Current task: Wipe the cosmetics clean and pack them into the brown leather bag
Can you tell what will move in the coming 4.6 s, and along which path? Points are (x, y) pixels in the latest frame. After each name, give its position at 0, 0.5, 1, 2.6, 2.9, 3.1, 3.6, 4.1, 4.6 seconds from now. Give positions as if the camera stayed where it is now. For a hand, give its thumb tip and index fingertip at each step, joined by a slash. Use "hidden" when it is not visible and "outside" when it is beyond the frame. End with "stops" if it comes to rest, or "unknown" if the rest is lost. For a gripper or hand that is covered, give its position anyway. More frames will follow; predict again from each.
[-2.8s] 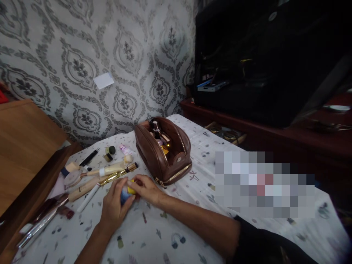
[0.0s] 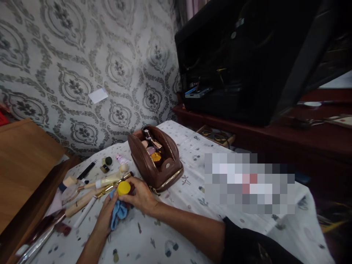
small jar with yellow lid: (124, 189) (124, 188) (125, 189) (117, 186) stops
light blue cloth: (118, 212) (117, 213) (116, 206) (68, 187) (67, 183) (89, 196) (93, 212) (106, 215) (108, 231)
beige bottle with navy cap: (67, 183) (67, 183) (67, 183) (65, 180) (66, 175) (90, 186) (98, 212) (105, 204) (114, 228)
left hand: (119, 191)/(122, 186) (119, 190)/(121, 189) (120, 187)/(122, 187) (74, 178)/(63, 180) (73, 176)/(63, 176) (93, 191)/(89, 181) (98, 200)/(101, 194) (114, 207)/(113, 195) (108, 210)/(108, 200)
right hand: (119, 199)/(122, 187) (120, 198)/(122, 185) (124, 197)/(122, 186) (128, 200)/(120, 186) (128, 200)/(119, 186) (128, 200)/(119, 186) (127, 198)/(119, 186) (123, 193)/(119, 187) (114, 237)/(114, 218)

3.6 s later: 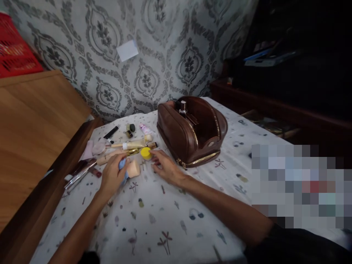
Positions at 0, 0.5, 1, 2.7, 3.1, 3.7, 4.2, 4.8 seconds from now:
light blue cloth: (123, 169) (136, 174) (138, 187) (153, 167) (143, 172) (149, 178) (144, 175) (144, 176)
beige bottle with navy cap: (131, 170) (139, 165) (150, 188) (160, 169) (154, 169) (155, 168) (154, 166) (155, 169)
left hand: (128, 159)/(129, 155) (143, 170)/(141, 159) (139, 171)/(137, 162) (153, 162)/(154, 162) (146, 159)/(147, 162) (155, 170)/(153, 157) (152, 170)/(148, 153) (154, 172)/(151, 153)
right hand: (153, 165)/(146, 153) (152, 160)/(146, 153) (145, 193)/(142, 178) (156, 158)/(158, 165) (155, 158)/(152, 159) (156, 156)/(155, 161) (157, 151)/(154, 160) (156, 153)/(153, 163)

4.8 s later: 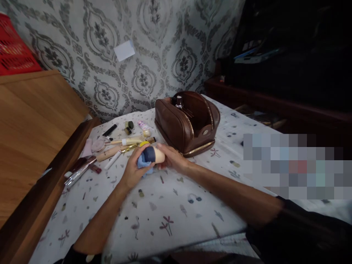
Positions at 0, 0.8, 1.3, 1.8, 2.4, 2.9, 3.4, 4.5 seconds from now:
light blue cloth: (145, 165) (146, 167) (145, 166) (143, 165) (138, 157) (143, 163) (143, 163) (202, 165)
beige bottle with navy cap: (155, 155) (153, 155) (152, 155) (153, 155) (151, 158) (152, 153) (155, 146) (198, 108)
left hand: (154, 161)/(150, 145) (149, 155)/(149, 149) (149, 155)/(148, 149) (149, 158)/(146, 145) (137, 152)/(140, 142) (154, 160)/(148, 145) (139, 139)/(145, 143) (192, 166)/(197, 140)
right hand: (155, 143)/(153, 154) (152, 143)/(149, 151) (152, 145)/(150, 151) (152, 152)/(150, 152) (151, 166)/(147, 148) (152, 151)/(150, 151) (153, 160)/(151, 136) (200, 113)/(198, 104)

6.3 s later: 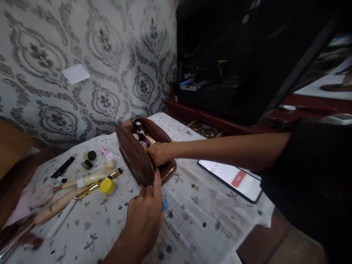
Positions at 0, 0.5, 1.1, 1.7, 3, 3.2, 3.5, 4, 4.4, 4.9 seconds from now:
light blue cloth: (164, 203) (156, 199) (157, 203) (158, 202) (160, 203) (158, 206) (142, 212) (129, 207) (116, 203) (110, 199)
left hand: (155, 209)/(157, 173) (145, 202)/(156, 171) (148, 209)/(155, 173) (150, 207)/(156, 172) (156, 210)/(157, 173) (153, 210)/(156, 184) (137, 218)/(143, 190) (127, 212)/(132, 195) (115, 206)/(118, 190) (107, 202)/(111, 192)

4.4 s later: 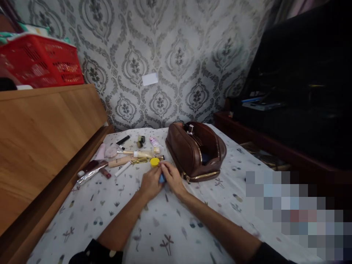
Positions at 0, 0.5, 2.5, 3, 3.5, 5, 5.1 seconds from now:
light blue cloth: (162, 177) (157, 173) hidden hidden hidden (146, 167) (146, 167)
dark red bottle with white cap: (87, 168) (87, 168) (87, 168) hidden hidden (156, 178) (156, 178)
left hand: (160, 179)/(165, 169) (155, 174)/(158, 169) unknown
right hand: (162, 165)/(156, 165) (160, 169)/(156, 168) (160, 171)/(158, 176) (159, 172)/(158, 176) (159, 171)/(158, 175) (151, 185)/(153, 174) (151, 186)/(153, 175)

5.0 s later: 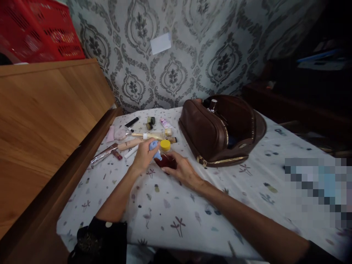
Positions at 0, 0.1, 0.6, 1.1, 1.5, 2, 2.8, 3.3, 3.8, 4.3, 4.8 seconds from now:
light blue cloth: (156, 150) (156, 150) (160, 150) (160, 150) (156, 151) (159, 151) (160, 152) (161, 154) (157, 152) (159, 154) (163, 153)
dark red bottle with white cap: (167, 161) (167, 162) (168, 158) (167, 163) (167, 158) (168, 157) (168, 158) (173, 164) (168, 159) (173, 149) (176, 147)
left hand: (160, 143)/(155, 150) (160, 143)/(155, 150) (162, 140)/(165, 139) (162, 140)/(162, 147) (158, 140)/(167, 142) (163, 141)/(170, 145) (168, 149)/(165, 145) (168, 148)/(167, 148) (166, 150)/(167, 146) (166, 149)/(164, 145) (173, 157)/(166, 148)
right hand: (161, 168)/(163, 157) (162, 169)/(164, 158) (166, 158)/(164, 154) (164, 160)/(160, 158) (169, 152)/(164, 156) (167, 153)/(163, 156) (170, 150)/(167, 154) (172, 154)/(170, 144) (177, 151)/(172, 139) (181, 146)/(183, 138) (183, 145)/(183, 138)

